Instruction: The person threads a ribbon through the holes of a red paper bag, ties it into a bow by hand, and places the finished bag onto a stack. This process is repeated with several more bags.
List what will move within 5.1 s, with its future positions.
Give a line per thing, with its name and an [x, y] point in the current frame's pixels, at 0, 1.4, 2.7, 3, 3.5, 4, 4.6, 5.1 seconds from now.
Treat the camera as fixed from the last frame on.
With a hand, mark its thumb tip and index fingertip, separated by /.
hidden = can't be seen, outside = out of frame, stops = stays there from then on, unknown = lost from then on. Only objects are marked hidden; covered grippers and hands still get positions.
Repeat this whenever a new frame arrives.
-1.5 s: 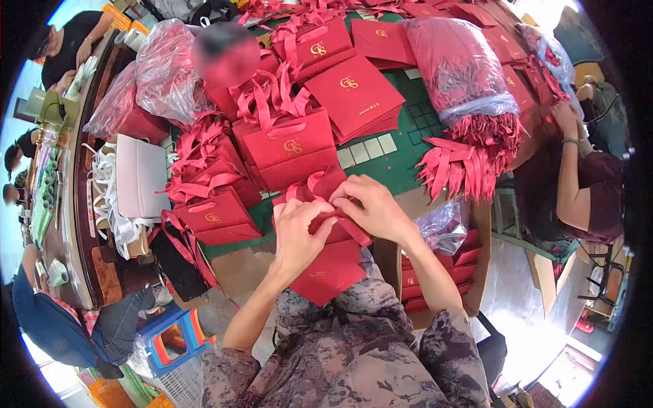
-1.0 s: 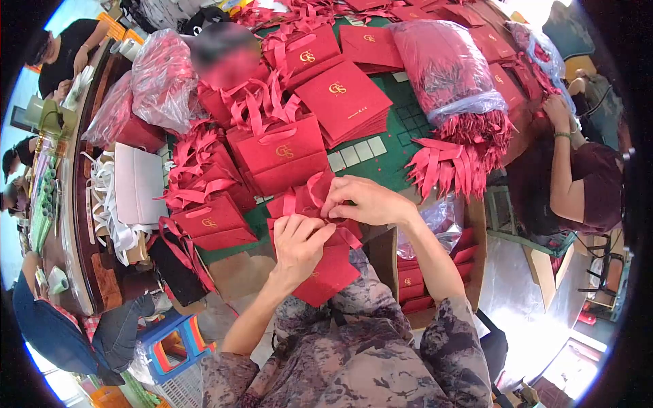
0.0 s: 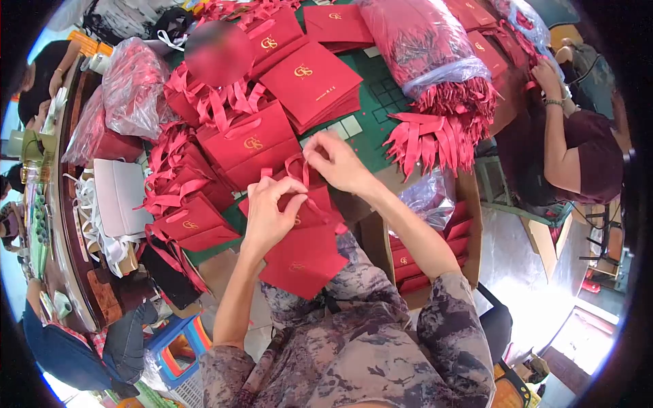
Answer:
red satin ribbon: [306, 189] [273, 211] [305, 198] [307, 198] [311, 198] [310, 193] stops
left hand: [303, 197]/[300, 192] [277, 225]/[286, 222] [257, 211]/[261, 201] [255, 212]/[262, 203] [254, 206]/[259, 200] [255, 204]/[261, 197] [255, 206]/[259, 194] [262, 210]/[265, 197]
right hand: [307, 154]/[310, 153] [297, 261]/[275, 257] [278, 213]/[280, 209] [275, 211]/[279, 208] [274, 209]/[279, 209] [272, 208]/[275, 207] [272, 210]/[277, 202] [274, 209]/[281, 206]

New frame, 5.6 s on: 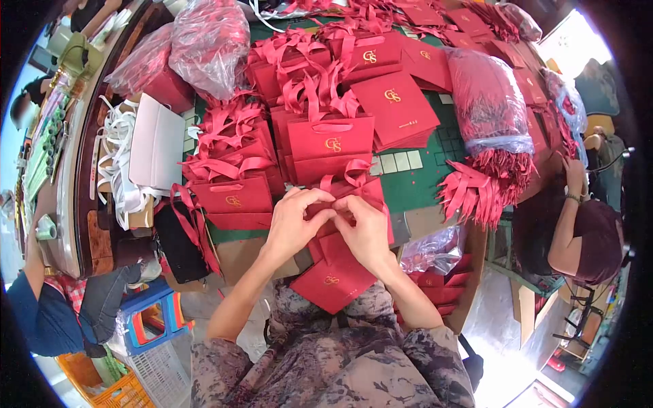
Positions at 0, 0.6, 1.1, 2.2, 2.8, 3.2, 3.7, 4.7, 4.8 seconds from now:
red paper bag with gold logo: [342, 219] [352, 230] [358, 237] [364, 236] [358, 223] [354, 225] [325, 124] [333, 156] [333, 156]
red satin ribbon: [371, 202] [357, 236] [361, 226] [369, 213] [359, 192] [349, 177] [335, 126] stops
left hand: [330, 213]/[329, 198] [333, 223]/[343, 215] [337, 210]/[335, 199] [357, 192]/[355, 182] [338, 208]/[323, 181] [339, 238]/[327, 210] [310, 149]/[299, 120] [334, 279]/[320, 255] [335, 279]/[319, 259]
right hand: [336, 215]/[340, 206] [341, 207]/[340, 205] [346, 168]/[347, 172] [375, 190]/[385, 186] [373, 177]/[374, 178] [364, 127]/[365, 128] [366, 132]/[377, 98] [418, 214]/[424, 207] [439, 210]/[446, 200]

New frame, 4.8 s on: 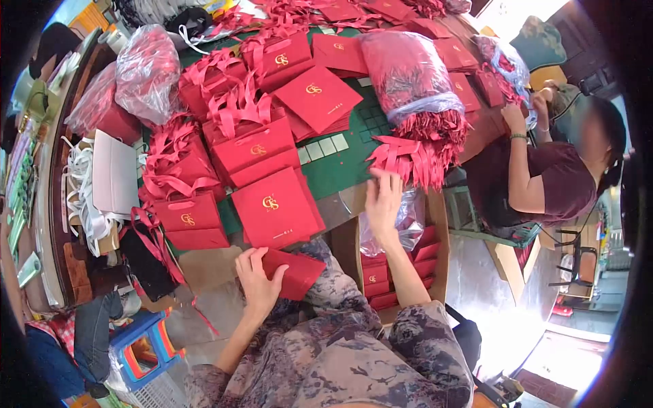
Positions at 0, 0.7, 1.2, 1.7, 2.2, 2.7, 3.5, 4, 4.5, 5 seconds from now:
red paper bag with gold logo: [292, 273] [280, 218] [274, 217] [275, 218] [277, 219] [281, 233] [284, 263] [267, 269] [281, 267] [280, 237]
red satin ribbon: hidden hidden [354, 179] [339, 183] [345, 190] [345, 195] [345, 210] [344, 223] [307, 259] [294, 216]
left hand: [287, 267]/[265, 249] [274, 186]/[274, 178] [280, 209]/[261, 180] [280, 214]/[265, 185] [279, 213]/[274, 198] [277, 223]/[277, 213] [280, 257]/[277, 251] [287, 269]/[285, 269] [286, 254]/[275, 251] [273, 206]/[258, 203]
right hand: [372, 182]/[375, 171] [362, 186]/[364, 181] [309, 221]/[308, 215] [295, 207]/[293, 200] [294, 205]/[296, 199] [289, 215]/[293, 210] [294, 251]/[297, 240] [294, 257]/[292, 252] [285, 212]/[286, 208] [310, 238]/[312, 214]

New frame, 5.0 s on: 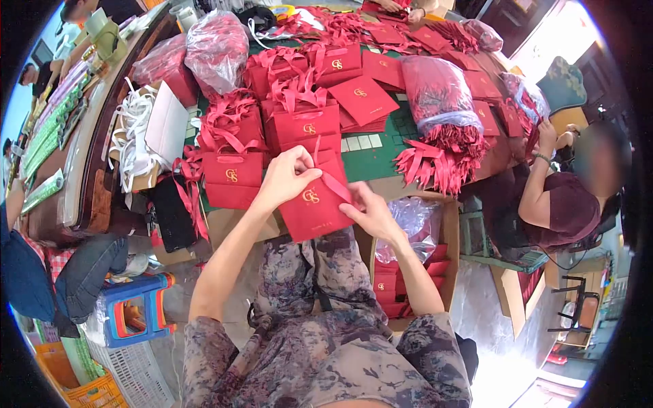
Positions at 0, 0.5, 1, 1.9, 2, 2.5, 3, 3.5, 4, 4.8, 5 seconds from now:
red paper bag with gold logo: [315, 204] [313, 193] [304, 188] [309, 196] [308, 197] [309, 198] [316, 206] [319, 200] [319, 198] [321, 203] [319, 207]
red satin ribbon: [333, 184] [356, 183] [332, 182] [334, 183] [336, 184] [335, 183] [341, 195] [341, 194] [341, 196] [346, 198] [352, 201]
left hand: [317, 172]/[304, 167] [331, 180]/[327, 166] [329, 206]/[332, 205] [296, 193]/[288, 167] [297, 192]/[291, 169] [298, 191]/[297, 175] [295, 190]/[292, 187] [297, 184]/[297, 182] [298, 184]/[300, 182] [297, 190]/[297, 187] [304, 199]/[299, 194]
right hand: [341, 209]/[347, 189] [375, 208]/[376, 205] [335, 208]/[335, 203] [322, 197]/[319, 182] [322, 196]/[320, 185] [319, 195]/[319, 186] [311, 201]/[312, 196] [312, 200]/[315, 199] [311, 198]/[315, 199] [306, 199]/[311, 196] [310, 200]/[314, 192]

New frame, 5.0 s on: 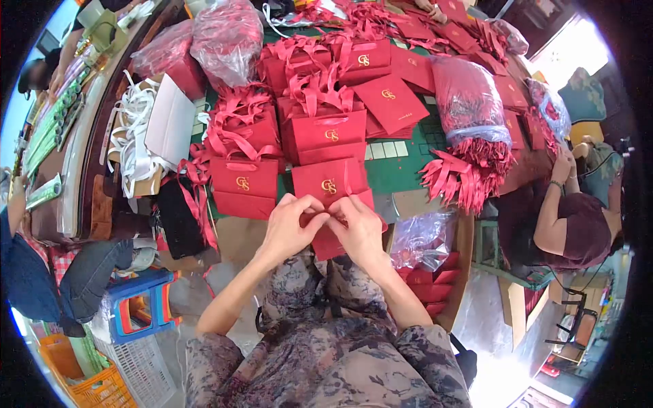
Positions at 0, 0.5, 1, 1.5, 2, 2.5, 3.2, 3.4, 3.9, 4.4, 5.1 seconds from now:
red paper bag with gold logo: [339, 224] [342, 241] [337, 244] [337, 239] [339, 239] [338, 227] [340, 225] [339, 229] [337, 227] [361, 227] [335, 213]
red satin ribbon: [372, 214] [356, 250] [351, 238] [343, 235] [343, 229] [354, 216] [347, 148] stops
red satin ribbon: hidden hidden hidden hidden hidden hidden hidden hidden [423, 184] [397, 205] [342, 188]
left hand: [324, 217]/[319, 211] [325, 242]/[335, 236] [331, 234]/[329, 226] [326, 203]/[317, 202] [333, 201]/[330, 199] [334, 209]/[317, 171] [322, 224]/[307, 192] [318, 223]/[309, 208] [311, 218]/[302, 201] [303, 214]/[298, 198] [326, 237]/[308, 201]
right hand: [330, 217]/[335, 210] [339, 227]/[335, 224] [330, 208]/[330, 204] [342, 187]/[345, 183] [344, 195]/[340, 187] [363, 174]/[356, 174] [412, 148]/[410, 138] [441, 152]/[446, 145] [381, 197]/[383, 191] [391, 199]/[394, 214] [349, 211]/[359, 211]

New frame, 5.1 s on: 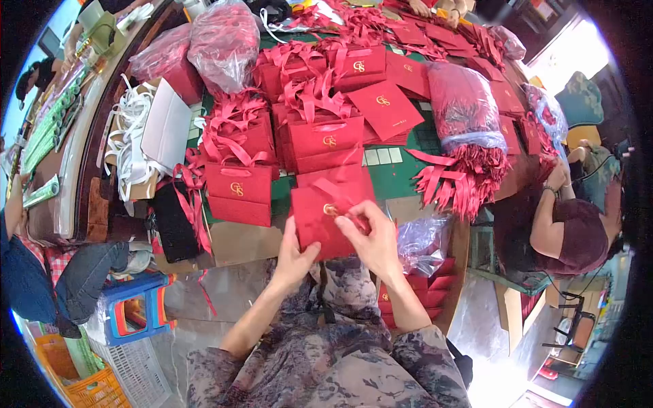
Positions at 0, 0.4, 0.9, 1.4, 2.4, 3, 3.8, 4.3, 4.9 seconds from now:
red paper bag with gold logo: [329, 219] [327, 213] [329, 210] [330, 217] [334, 223] [334, 225] [335, 225] [343, 226] [341, 222]
red satin ribbon: [335, 195] [319, 186] [344, 197] [347, 200] [355, 209] [353, 208] [359, 204] [359, 224] [358, 213]
left hand: [319, 243]/[302, 208] [309, 224]/[320, 193] [328, 198]/[325, 178] [343, 202]/[339, 192] [336, 202]/[338, 193] [333, 202]/[337, 195] [341, 205]/[337, 196] [344, 216]/[352, 212] [344, 204]/[342, 197]
right hand: [341, 217]/[351, 217] [338, 216]/[343, 206] [345, 200]/[351, 198] [343, 205]/[353, 196] [349, 204]/[354, 204] [346, 201]/[353, 201] [357, 204]/[357, 193] [356, 210]/[351, 207] [358, 163]/[358, 166]

